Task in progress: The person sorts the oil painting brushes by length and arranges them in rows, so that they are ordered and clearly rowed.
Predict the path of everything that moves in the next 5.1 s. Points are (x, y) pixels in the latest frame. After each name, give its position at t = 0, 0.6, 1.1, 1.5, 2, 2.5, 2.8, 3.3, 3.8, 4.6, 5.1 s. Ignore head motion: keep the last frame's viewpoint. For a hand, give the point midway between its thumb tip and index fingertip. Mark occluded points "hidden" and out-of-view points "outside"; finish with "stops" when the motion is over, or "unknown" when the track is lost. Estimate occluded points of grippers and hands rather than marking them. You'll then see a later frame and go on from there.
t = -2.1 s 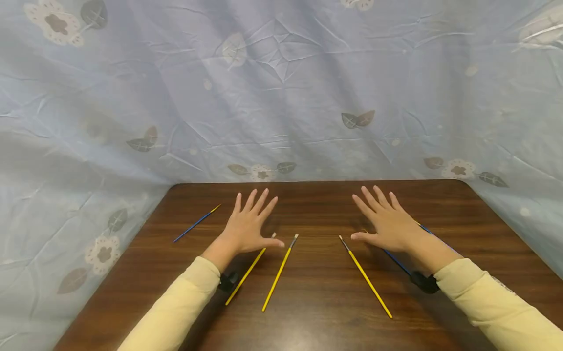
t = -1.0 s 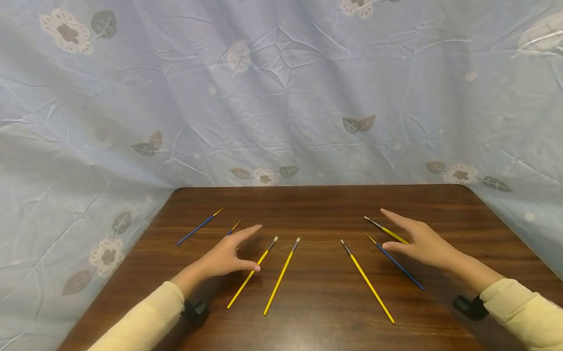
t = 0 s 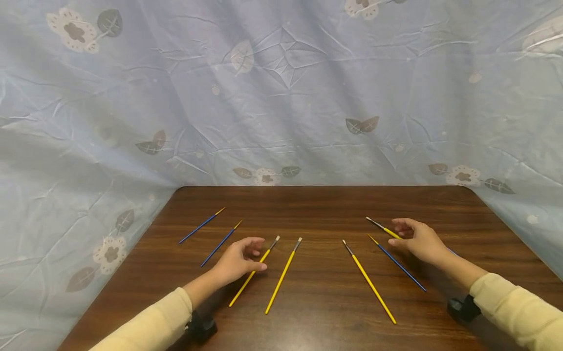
yellow paintbrush: (254, 271) (254, 271) (254, 271) (255, 270) (255, 269) (254, 267) (254, 263) (256, 255) (267, 243) (285, 221) (292, 211)
thick yellow paintbrush: (405, 242) (405, 242) (405, 242) (407, 243) (407, 245) (408, 244) (407, 244) (400, 239) (382, 233) (351, 221) (333, 212)
left hand: (265, 253) (265, 258) (266, 259) (265, 258) (265, 256) (263, 257) (262, 254) (264, 242) (270, 228) (285, 212) (293, 203)
right hand: (388, 231) (389, 234) (389, 235) (390, 236) (390, 236) (392, 235) (391, 236) (384, 229) (370, 221) (343, 209) (329, 202)

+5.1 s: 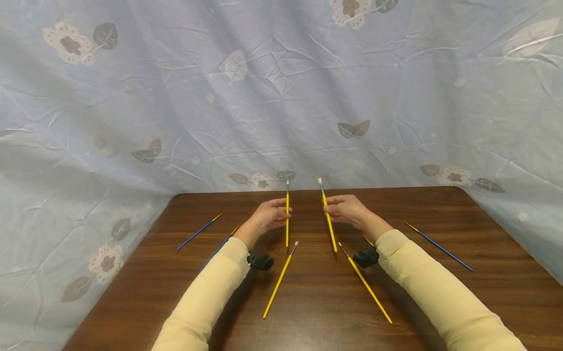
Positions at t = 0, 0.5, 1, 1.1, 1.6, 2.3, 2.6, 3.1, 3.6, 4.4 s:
thick yellow paintbrush: (327, 214) (323, 212) (321, 213) (321, 213) (319, 213) stops

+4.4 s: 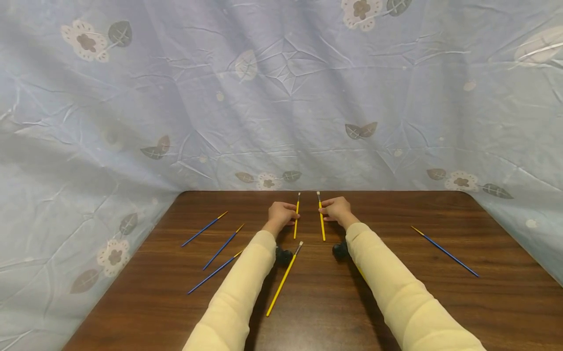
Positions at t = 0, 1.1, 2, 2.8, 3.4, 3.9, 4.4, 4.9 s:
left hand: (297, 211) (297, 211) (293, 229) (288, 254) (288, 266) (290, 270) stops
right hand: (319, 207) (320, 201) (330, 216) (351, 241) (360, 262) (359, 269) (357, 272) (357, 274)

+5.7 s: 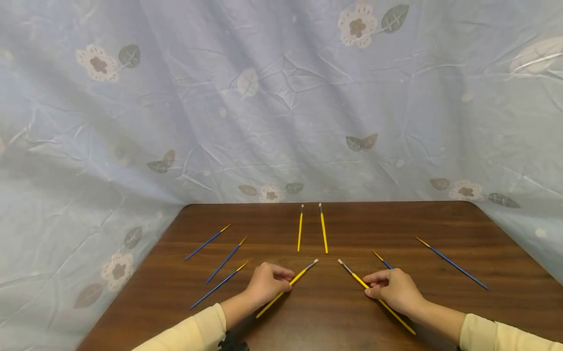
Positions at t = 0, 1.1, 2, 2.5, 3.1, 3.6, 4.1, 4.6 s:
yellow paintbrush: (288, 288) (283, 270) (283, 240) (284, 228) stops
yellow paintbrush: (376, 296) (368, 271) (352, 236) (348, 226) (342, 222) stops
left hand: (292, 281) (286, 259) (284, 232) (285, 220) stops
right hand: (363, 286) (358, 259) (346, 225) (343, 216) (339, 214) (335, 214) stops

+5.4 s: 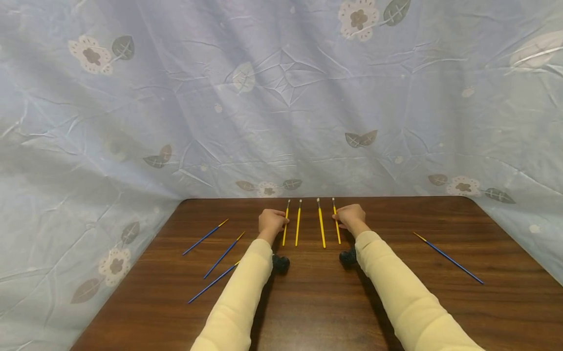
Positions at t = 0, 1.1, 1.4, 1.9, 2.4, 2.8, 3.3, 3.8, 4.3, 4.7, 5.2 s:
left hand: (287, 217) (286, 216) (286, 217) (286, 217) (287, 213) (287, 213) (279, 224) (256, 237) (232, 254) (218, 266) (214, 272)
right hand: (334, 213) (334, 213) (334, 213) (334, 213) (336, 207) (340, 207) (346, 214) (362, 225) (375, 237) (382, 248) (386, 258)

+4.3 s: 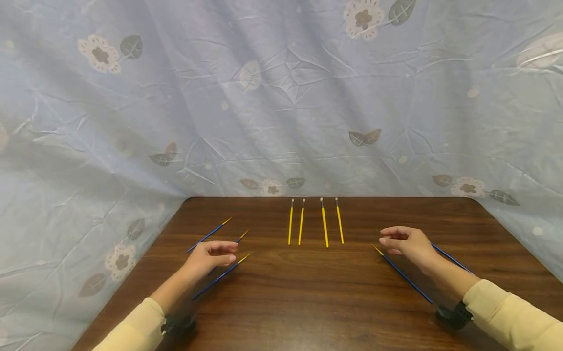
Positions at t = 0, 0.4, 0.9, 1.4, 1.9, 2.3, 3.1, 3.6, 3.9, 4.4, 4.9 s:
left hand: (236, 252) (222, 263) (218, 269) (219, 272) (220, 274) (220, 275) (220, 278) (220, 278) (220, 277) (220, 275) (228, 267)
right hand: (378, 236) (385, 247) (389, 257) (388, 263) (388, 265) (388, 265) (389, 266) (389, 266) (390, 266) (390, 264) (392, 261)

